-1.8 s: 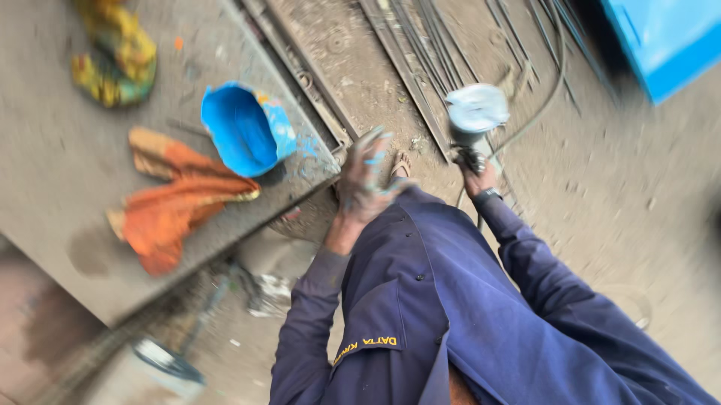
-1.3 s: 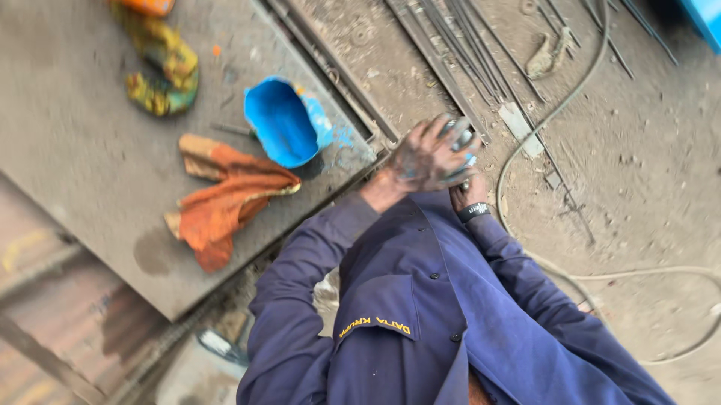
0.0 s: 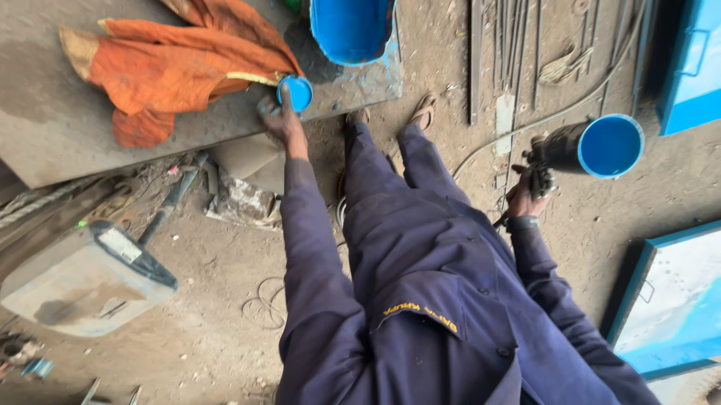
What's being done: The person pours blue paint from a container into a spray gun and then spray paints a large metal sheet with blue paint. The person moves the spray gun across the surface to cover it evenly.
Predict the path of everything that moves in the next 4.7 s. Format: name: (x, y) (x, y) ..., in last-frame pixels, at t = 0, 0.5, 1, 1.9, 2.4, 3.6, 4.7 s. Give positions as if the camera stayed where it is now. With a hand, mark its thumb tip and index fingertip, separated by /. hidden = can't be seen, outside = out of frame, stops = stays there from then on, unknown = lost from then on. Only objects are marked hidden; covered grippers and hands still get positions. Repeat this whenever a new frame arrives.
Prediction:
metal spray gun with paint cup: (571, 154) (554, 160) (546, 157) (485, 109) (483, 112) (474, 116) (484, 110)
cut-open blue plastic paint container: (351, 28) outside outside (634, 95) (663, 120) (656, 104) (650, 60)
long grey air hose: (552, 115) (563, 115) (605, 106) (523, 224) (533, 244) (526, 245) (533, 243)
left hand: (286, 87)/(267, 92) (376, 43)/(323, 35) (352, 28)/(310, 1) (473, 114)/(497, 84) (504, 144)/(548, 120) (511, 153)/(541, 141) (516, 134)/(549, 123)
right hand: (527, 168)/(520, 166) (514, 173)/(505, 172) (507, 169)/(500, 166) (470, 137)/(478, 129) (474, 137)/(484, 126) (465, 140)/(479, 130) (472, 133)/(481, 125)

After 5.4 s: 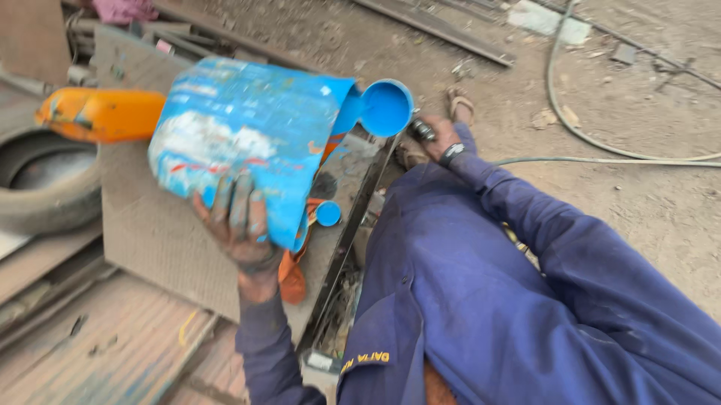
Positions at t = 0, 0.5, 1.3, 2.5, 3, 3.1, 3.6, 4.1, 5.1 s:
metal spray gun with paint cup: (397, 114) (395, 113) (402, 110) (505, 45) (479, 48) (482, 51) (490, 59) (483, 75) (520, 61)
round metal cup lid: (328, 214) (328, 214) (328, 214) (328, 214) (328, 214) (328, 212) (333, 209) (332, 170) (592, 15)
cut-open blue plastic paint container: (250, 141) (254, 140) (279, 155) (267, 164) stops
long grey air hose: (586, 138) (586, 135) (577, 144) (451, 49) (437, 47) (437, 50) (444, 58) outside (710, 124)
left hand: (281, 202)/(263, 198) (288, 200)/(266, 200) (299, 193)/(255, 197) (317, 164)/(289, 186) (346, 188)/(317, 216) (349, 193)/(320, 222) (345, 194)/(324, 219) (342, 177)/(320, 172) (552, 72)/outside
right hand: (413, 134)/(412, 119) (409, 134)/(413, 124) (406, 132)/(409, 118) (479, 91)/(483, 90) (461, 97)/(465, 93) (459, 98)/(462, 91) (468, 101)/(468, 96) (467, 113)/(460, 114) (522, 86)/(533, 70)

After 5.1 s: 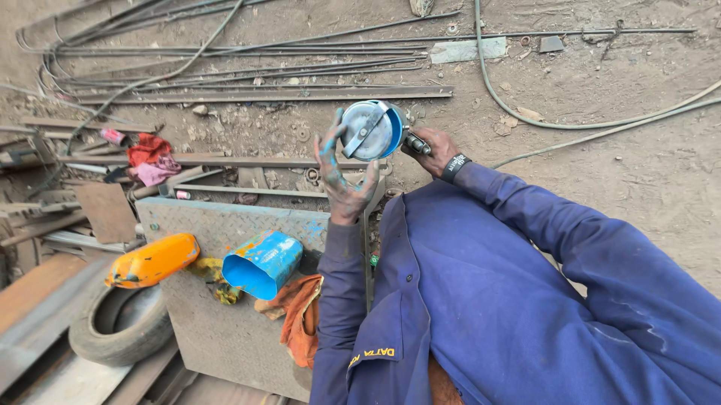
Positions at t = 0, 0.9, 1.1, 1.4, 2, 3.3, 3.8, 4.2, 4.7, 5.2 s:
metal spray gun with paint cup: (393, 135) (409, 154) (417, 155) (445, 141) (597, 74) outside hidden hidden hidden hidden
round metal cup lid: (366, 130) (403, 151) (410, 153) (460, 136) outside outside hidden hidden hidden hidden
long grey air hose: (563, 126) (561, 144) (572, 148) (590, 146) outside outside outside outside outside hidden
left hand: (377, 161)/(338, 128) (407, 189)/(417, 142) (409, 195)/(427, 149) (454, 189)/(482, 136) (671, 107)/outside outside unknown
right hand: (404, 151)/(407, 137) (405, 171)/(414, 152) (410, 173)/(421, 149) (432, 156)/(448, 140) (579, 80)/(598, 66) outside unknown

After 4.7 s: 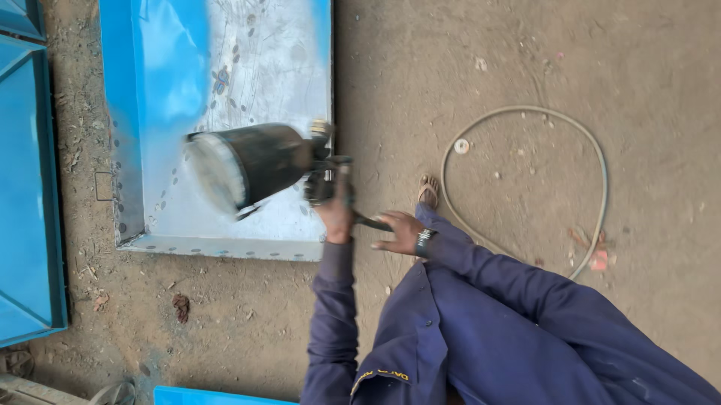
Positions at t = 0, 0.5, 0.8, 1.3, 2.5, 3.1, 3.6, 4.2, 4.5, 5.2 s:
metal spray gun with paint cup: (276, 165) (73, 74) (30, 9) outside outside outside outside outside outside outside
round metal cup lid: (215, 174) outside outside outside outside outside outside outside outside outside
long grey air hose: (479, 236) (296, 110) (309, 121) (304, 5) outside outside outside outside outside outside
left hand: (344, 170)/(342, 170) (167, 60)/(159, 57) outside outside outside outside outside outside outside outside
right hand: (378, 246)/(380, 219) (435, 152)/(443, 152) (384, 120)/(393, 110) outside outside outside outside outside outside outside

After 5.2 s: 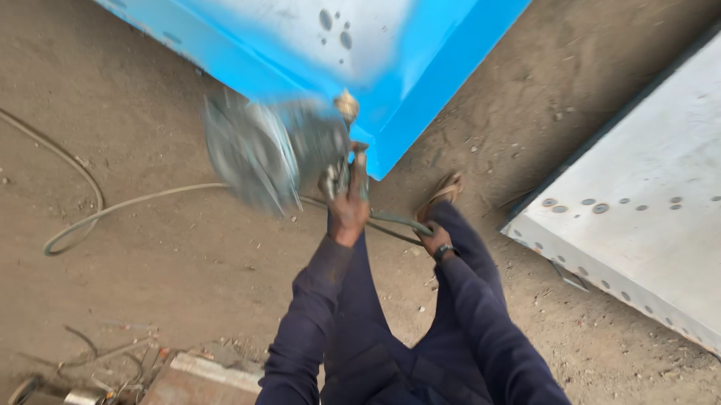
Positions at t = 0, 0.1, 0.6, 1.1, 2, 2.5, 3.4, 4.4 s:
metal spray gun with paint cup: (304, 146) (291, 102) (319, 52) (317, 38) (267, 123) (288, 3) (358, 58) (348, 31)
round metal cup lid: (248, 154) (232, 95) (275, 42) (273, 23) (220, 154) outside (330, 50) (319, 22)
long grey air hose: (180, 190) (220, 188) (215, 179) (211, 167) (106, 132) (210, 152) (202, 147) (188, 139)
left hand: (357, 167)/(360, 156) (346, 140)/(339, 126) (362, 75)/(354, 72) (361, 70)/(356, 70) (329, 134)/(333, 112) (345, 30)/(335, 30) (375, 98)/(370, 86) (378, 69)/(360, 46)
right hand: (410, 230)/(420, 232) (405, 239)/(412, 239) (373, 233)/(376, 234) (366, 224)/(369, 229) (368, 211)/(368, 215) (358, 205)/(359, 206) (355, 212)/(359, 215) (343, 211)/(345, 213)

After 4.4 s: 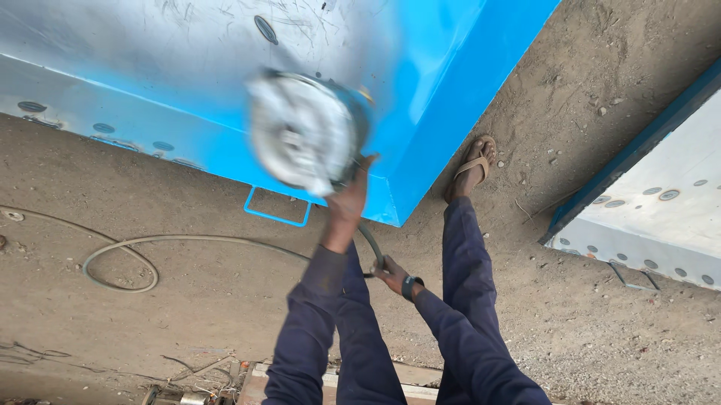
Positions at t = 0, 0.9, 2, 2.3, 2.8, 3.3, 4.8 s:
metal spray gun with paint cup: (332, 133) (327, 178) (349, 196) (345, 219) (343, 246) (322, 249) (220, 255)
round metal cup lid: (299, 135) (304, 184) (323, 201) (317, 228) (323, 254) (291, 253) (186, 277)
long grey air hose: (208, 237) (207, 237) (228, 244) (211, 241) (216, 243) (198, 242) (123, 265)
left hand: (374, 162)/(349, 147) (364, 206)/(350, 190) (375, 227)/(372, 208) (384, 239)/(377, 224) (369, 263)/(357, 252) (363, 256)/(355, 252) (284, 246)/(273, 243)
right hand: (370, 268)/(374, 265) (363, 274)/(371, 270) (363, 281)/(371, 262) (369, 285)/(375, 268) (368, 320)/(368, 300) (378, 308)/(379, 290) (398, 303)/(404, 285)

